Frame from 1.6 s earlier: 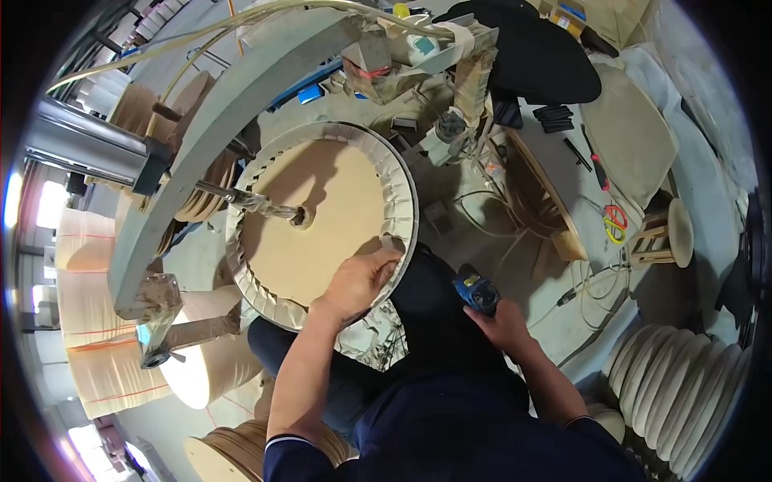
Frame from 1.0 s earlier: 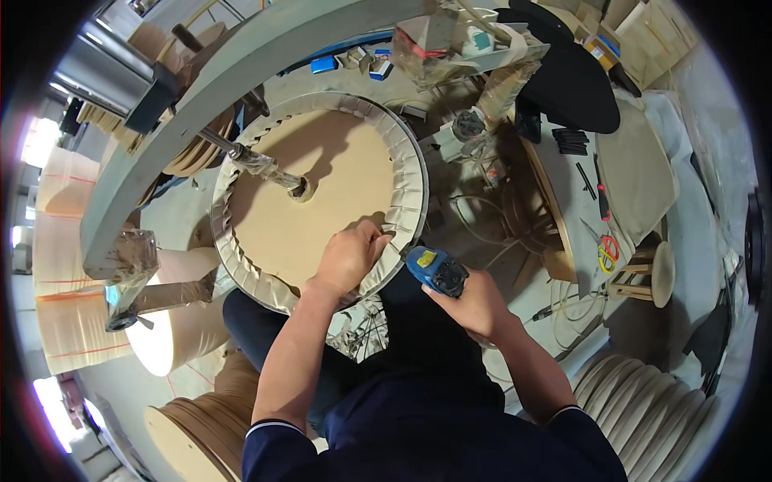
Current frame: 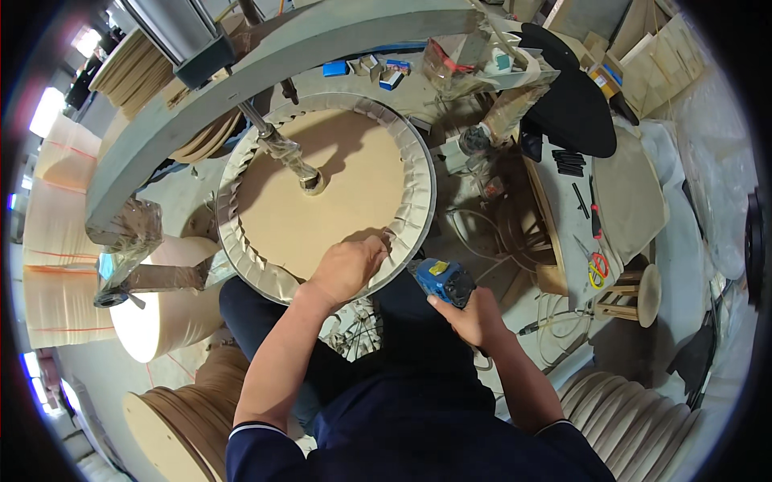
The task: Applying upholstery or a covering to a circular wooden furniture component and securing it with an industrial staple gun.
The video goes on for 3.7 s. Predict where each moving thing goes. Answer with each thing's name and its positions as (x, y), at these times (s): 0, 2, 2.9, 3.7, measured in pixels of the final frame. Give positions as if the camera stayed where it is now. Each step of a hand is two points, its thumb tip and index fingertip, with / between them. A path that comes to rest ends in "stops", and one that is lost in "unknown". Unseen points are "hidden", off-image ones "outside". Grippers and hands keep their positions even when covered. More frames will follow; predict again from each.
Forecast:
blue pneumatic staple gun: (445, 282) (441, 283) (446, 275) (410, 268)
left hand: (387, 259)/(383, 250) (373, 273)/(378, 256) (381, 269)/(384, 245) (384, 248)/(370, 248)
right hand: (432, 300)/(441, 292) (427, 298)/(443, 308) (427, 293)/(440, 301) (403, 290)/(412, 278)

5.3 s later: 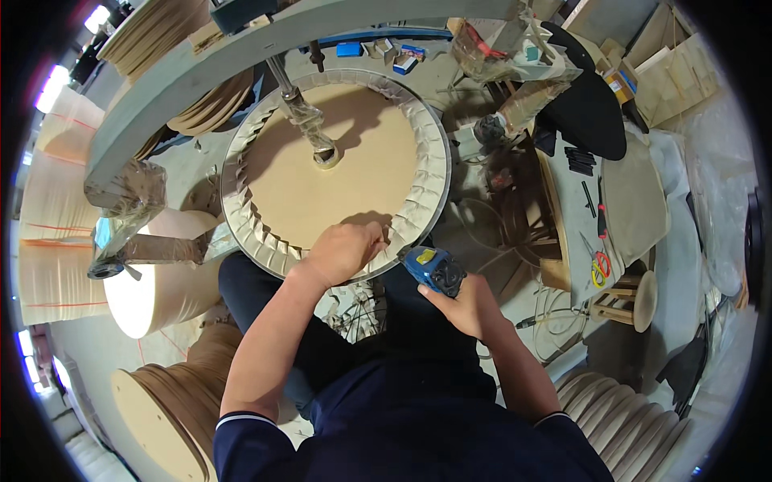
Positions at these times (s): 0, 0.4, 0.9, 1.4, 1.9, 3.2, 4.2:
blue pneumatic staple gun: (435, 270) (413, 259) (454, 266) (440, 265) (440, 269) (442, 268) (484, 256)
left hand: (381, 248)/(377, 242) (390, 235)/(375, 233) (384, 249)/(397, 232) (384, 245)/(390, 229) (382, 244)/(394, 235) (375, 249)/(384, 239) (314, 228)/(316, 215)
right hand: (423, 293)/(432, 279) (406, 281)/(418, 269) (439, 282)/(446, 284) (426, 288)/(437, 277) (428, 291)/(438, 278) (430, 288)/(440, 277) (464, 264)/(472, 275)

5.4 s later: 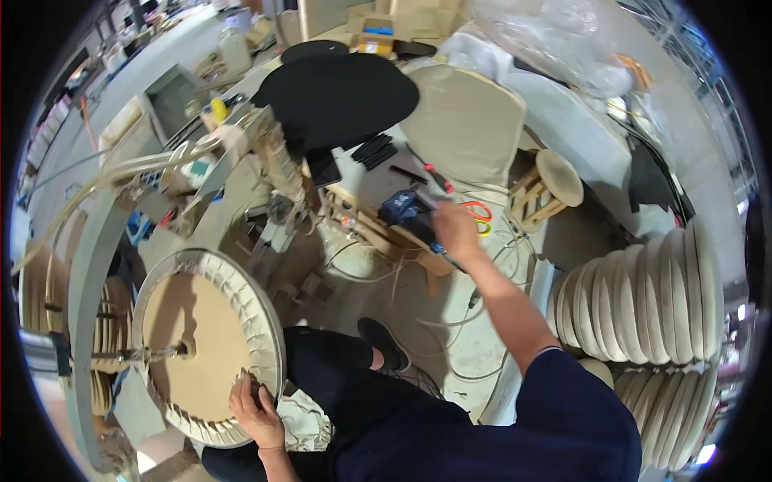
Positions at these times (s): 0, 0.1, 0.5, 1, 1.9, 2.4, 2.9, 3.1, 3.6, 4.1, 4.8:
red and yellow scissors: (475, 214) (477, 214) (485, 213) (508, 255) (275, 356) (279, 360) (276, 373) (281, 367) (284, 368) (282, 372) (282, 375)
beige fabric strip: hidden hidden hidden hidden hidden hidden hidden hidden (250, 384) (243, 377) (225, 390)
left hand: (261, 391)/(246, 378) (262, 389)/(244, 376) (273, 390)/(265, 388) (299, 407)/(287, 394) (264, 388)/(256, 389) (258, 391)/(255, 393) (257, 391)/(257, 393) (257, 388)/(256, 389) (242, 376)/(246, 375) (230, 363)/(236, 362) (204, 364)/(212, 362)
right hand: (439, 217)/(435, 206) (467, 212)/(465, 203) (493, 219)/(490, 206) (498, 253)/(506, 246) (309, 346)/(284, 325) (306, 353)/(290, 330) (301, 366)/(285, 343) (307, 362)/(292, 338) (308, 366)/(295, 341) (303, 369)/(289, 342) (305, 375)/(293, 346)

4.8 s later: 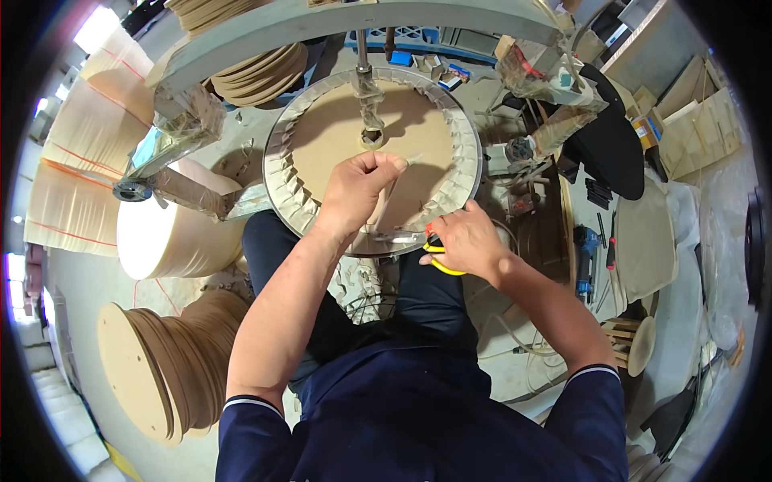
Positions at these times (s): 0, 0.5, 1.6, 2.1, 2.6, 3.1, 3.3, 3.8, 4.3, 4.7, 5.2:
red and yellow scissors: (425, 241) (412, 243) (384, 243) (386, 244) (419, 247) (410, 246) (414, 247) (404, 247) stops
round upholstered wooden seat: (372, 158) (372, 158) (356, 163) (354, 162) (364, 162) stops
beige fabric strip: (382, 199) (375, 189) (318, 154) (310, 142) (358, 140) (333, 171) (338, 182) (336, 182) (340, 184) (345, 186) (367, 197)
left hand: (402, 164)/(402, 170) (384, 149)/(387, 155) (310, 75)/(323, 77) (298, 60)/(310, 59) (364, 50)/(377, 54) (300, 104)/(299, 100) (328, 184)/(323, 168) (353, 228)/(349, 225) (358, 226)/(354, 224) (365, 210)/(365, 213) (369, 184)/(369, 190)
right hand: (425, 260)/(441, 233) (414, 259)/(429, 234) (379, 264)/(407, 240) (384, 261)/(409, 240) (412, 271)/(440, 243) (407, 267)/(429, 239) (411, 267)/(432, 241) (403, 264)/(422, 238) stops

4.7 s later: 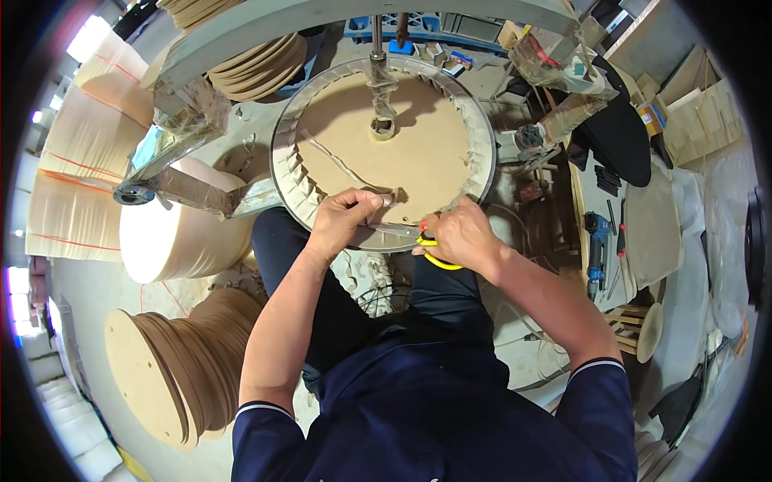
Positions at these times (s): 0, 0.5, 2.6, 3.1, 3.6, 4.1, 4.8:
red and yellow scissors: (417, 235) (417, 234) (418, 234) (390, 238) (411, 241) (429, 239) (414, 240)
beige fabric strip: (356, 178) (380, 189) (385, 141) (333, 124) (347, 189) (353, 187) (360, 189)
left hand: (378, 202)/(378, 205) (383, 176)/(383, 181) (398, 59)/(399, 64) (310, 17)/(318, 18) (324, 189)/(321, 165) (369, 225)/(364, 221) (359, 200)/(360, 204)
right hand: (418, 254)/(436, 226) (416, 259)/(438, 230) (420, 254)/(438, 224) (391, 260)/(416, 229) (407, 258)/(425, 235) (429, 262)/(449, 228) (415, 264)/(433, 236)

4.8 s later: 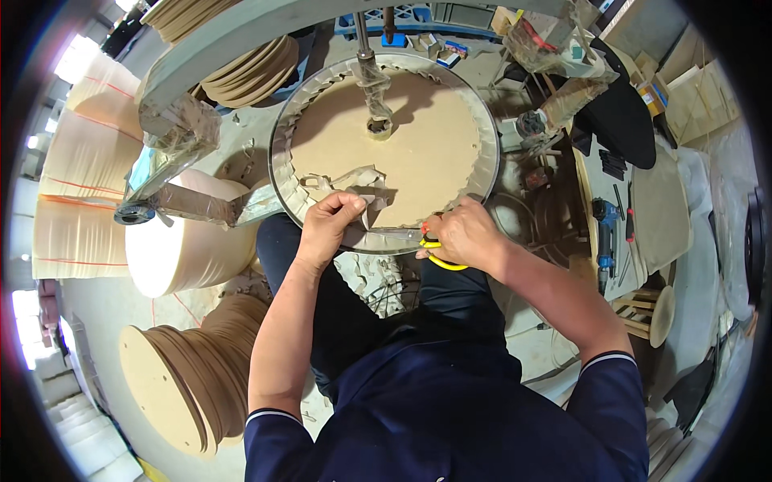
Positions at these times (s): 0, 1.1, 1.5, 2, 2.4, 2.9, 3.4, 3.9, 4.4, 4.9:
red and yellow scissors: (420, 237) (389, 237) (400, 235) (439, 232) (431, 233) (407, 236) (396, 237) (382, 240) (375, 237) (404, 237)
beige fabric strip: (362, 189) (340, 182) (340, 175) (387, 164) (388, 148) (350, 124) (324, 95) (231, 194) (251, 304) hidden
left hand: (361, 201)/(363, 204) (332, 154)/(335, 150) (333, 138)/(336, 136) (388, 122)/(393, 125) (375, 96)/(383, 99) (336, 62)/(344, 63) (284, 37)/(295, 39) (165, 206)/(168, 198) (277, 332)/(266, 322) (333, 250)/(330, 236)
right hand: (423, 262)/(439, 232) (385, 257)/(412, 228) (398, 258)/(421, 231) (440, 254)/(454, 225) (432, 258)/(445, 225) (410, 261)/(428, 228) (392, 257)/(418, 228) (378, 261)/(403, 234) (367, 257)/(394, 231) (397, 261)/(427, 233)

